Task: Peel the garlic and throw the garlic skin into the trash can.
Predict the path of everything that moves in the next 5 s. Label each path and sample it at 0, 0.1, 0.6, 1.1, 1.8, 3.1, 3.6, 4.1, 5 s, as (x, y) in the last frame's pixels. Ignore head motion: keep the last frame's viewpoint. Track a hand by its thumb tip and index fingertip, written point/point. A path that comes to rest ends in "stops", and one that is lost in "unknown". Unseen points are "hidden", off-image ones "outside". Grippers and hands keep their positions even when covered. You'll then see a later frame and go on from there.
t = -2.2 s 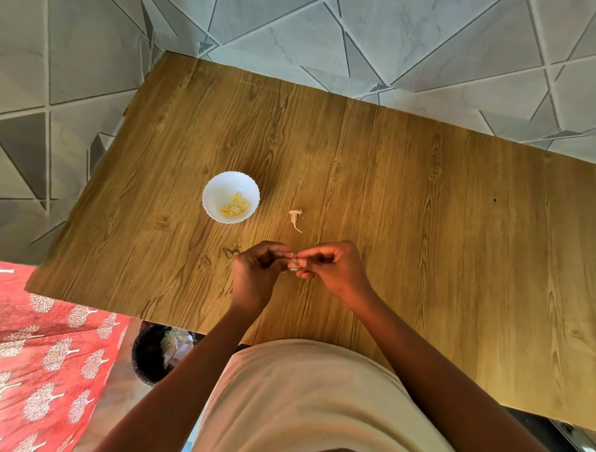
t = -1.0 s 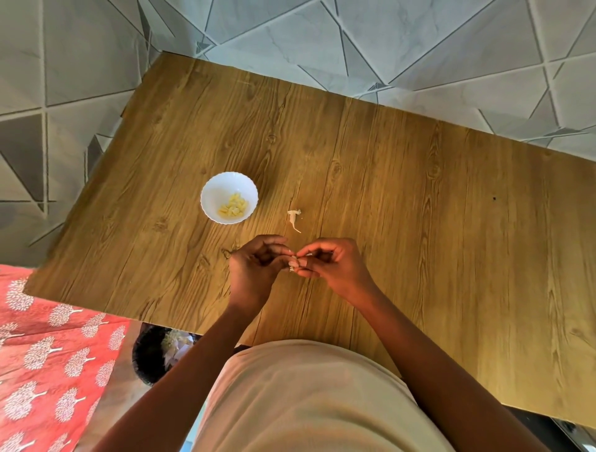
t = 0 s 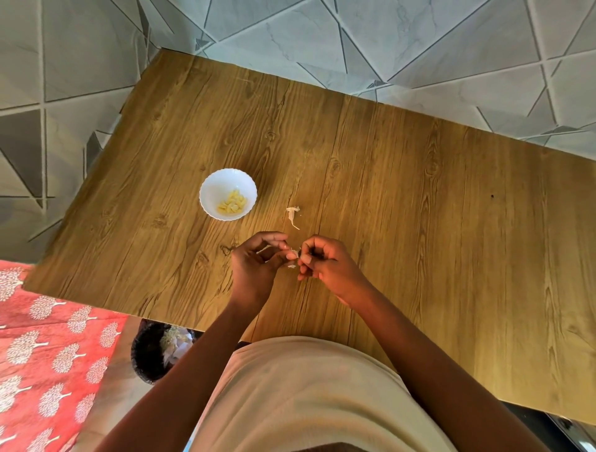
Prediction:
garlic clove: (292, 253) (293, 255) (297, 256) (294, 256) (245, 265) (234, 257) stops
bunch of garlic skin scraps: (297, 255) (299, 256) (304, 263) (299, 262) (293, 258) hidden (270, 284) (280, 264) (223, 280)
left hand: (291, 257)/(284, 240) (292, 258)/(284, 240) (298, 257)/(292, 242) (297, 257)/(284, 239) (261, 258)/(258, 243) (258, 295)/(261, 280) (239, 258)/(263, 260) (268, 230)/(312, 235) (214, 250)/(249, 244)
right hand: (304, 259)/(301, 260) (305, 256)/(302, 255) (303, 254)/(302, 254) (302, 251)/(300, 253) (301, 261)/(298, 259) (289, 287)/(281, 260) (276, 279)/(269, 271) (279, 252)/(271, 249) (328, 281)/(326, 268)

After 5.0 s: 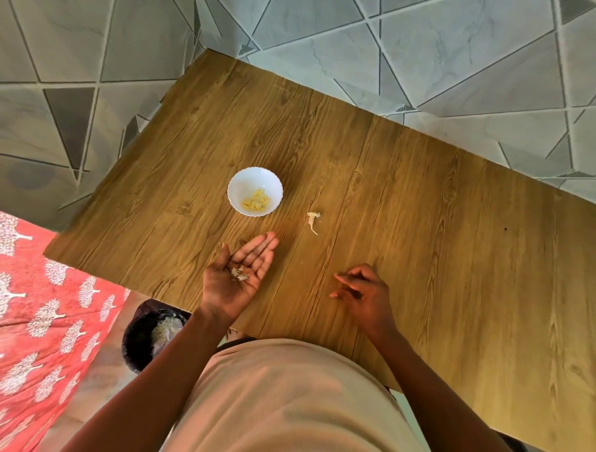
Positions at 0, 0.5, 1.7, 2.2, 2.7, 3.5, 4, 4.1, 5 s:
bunch of garlic skin scraps: (239, 273) (243, 274) (255, 278) (257, 278) (251, 279) (237, 289) (118, 348) (105, 351) hidden
left hand: (235, 243)/(269, 241) (233, 243)/(270, 240) (250, 245)/(287, 246) (250, 247)/(288, 247) (248, 248)/(284, 249) (226, 258)/(265, 251) (99, 321)/(129, 296) (80, 332)/(115, 304) (131, 353)/(149, 334)
right hand: (340, 288)/(339, 275) (314, 265)/(311, 258) (323, 271)/(326, 255) (323, 261)/(320, 263) (326, 263)/(319, 259) (307, 271)/(301, 262) (140, 321)/(131, 323) (113, 333)/(104, 338) (143, 351)/(141, 349)

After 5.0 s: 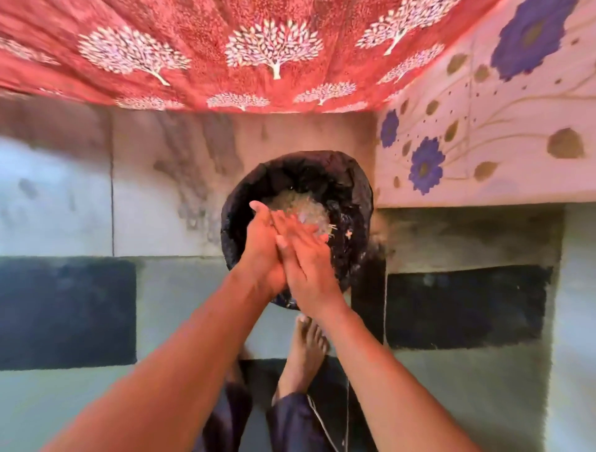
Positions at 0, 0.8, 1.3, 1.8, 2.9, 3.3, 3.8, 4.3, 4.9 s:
left hand: (259, 198)/(307, 214) (250, 191)/(294, 215) (383, 311)/(400, 300) unknown
right hand: (279, 235)/(275, 215) (289, 215)/(291, 208) (391, 300)/(382, 273) unknown

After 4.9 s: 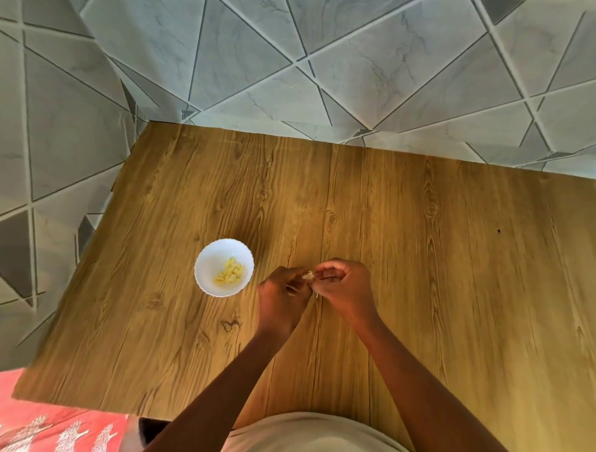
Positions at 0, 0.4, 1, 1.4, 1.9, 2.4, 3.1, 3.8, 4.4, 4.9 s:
garlic clove: hidden hidden hidden (305, 321) (306, 329) (305, 329) (305, 329) (306, 332) (308, 343) (321, 350)
left hand: (309, 284)/(306, 267) (284, 286)/(291, 271) (283, 294)/(287, 282) (277, 339)/(281, 322) (279, 337)/(284, 323) (281, 337)/(285, 321) (288, 331)/(303, 325) (281, 334)/(296, 329) (294, 339)/(305, 351) (300, 351)/(315, 354)
right hand: (312, 286)/(314, 270) (311, 282)/(307, 270) (319, 301)/(309, 297) (308, 320)/(304, 321) (307, 332)/(306, 331) (302, 325)/(300, 319) (309, 327)/(309, 332) (310, 332)/(307, 337) (324, 351)/(324, 355) (324, 340)/(325, 352)

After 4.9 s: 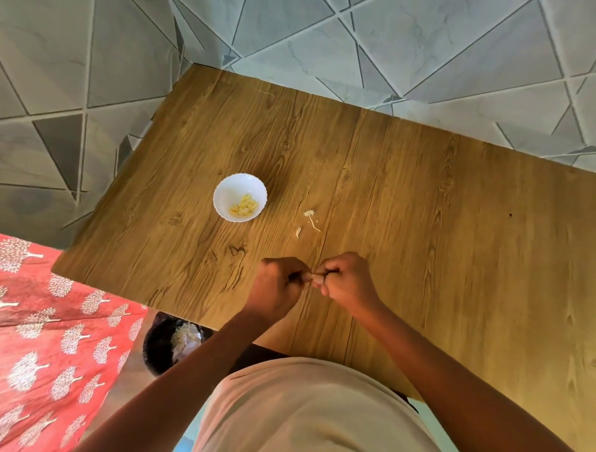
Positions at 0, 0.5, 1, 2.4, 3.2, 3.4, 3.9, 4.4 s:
garlic clove: (314, 278) (303, 278) (294, 269) (289, 260) (302, 266) stops
left hand: (295, 275)/(307, 280) (295, 280)/(303, 282) (288, 267)/(291, 261) (284, 264)/(284, 256) (291, 267)/(296, 260) (292, 268)/(297, 260) (296, 267)/(301, 261) (295, 269)/(299, 267)
right hand: (319, 271)/(317, 281) (314, 275)/(309, 282) (301, 270)/(295, 269) (303, 268)/(301, 262) (305, 266)/(302, 263) (305, 267)/(299, 263) stops

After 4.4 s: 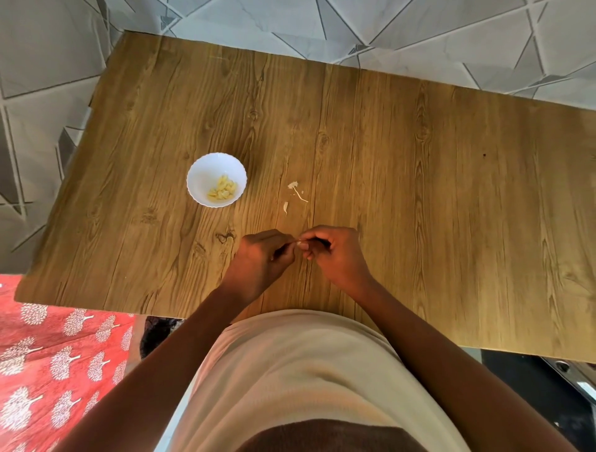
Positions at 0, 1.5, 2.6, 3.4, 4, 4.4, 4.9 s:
garlic clove: (300, 243) (295, 235) (297, 235) (265, 231) (242, 242) stops
papery garlic skin: hidden hidden hidden (301, 236) (290, 257) stops
left hand: (292, 244)/(296, 242) (292, 238)/(291, 232) (295, 235)/(295, 232) (265, 236)/(265, 219) (229, 259)/(232, 236) (238, 275)/(236, 263) (253, 275)/(254, 261)
right hand: (305, 242)/(298, 239) (300, 240)/(301, 229) (301, 240)/(302, 231) (307, 240)/(304, 232) (311, 244)/(307, 225) (269, 256)/(266, 234) (306, 254)/(306, 231)

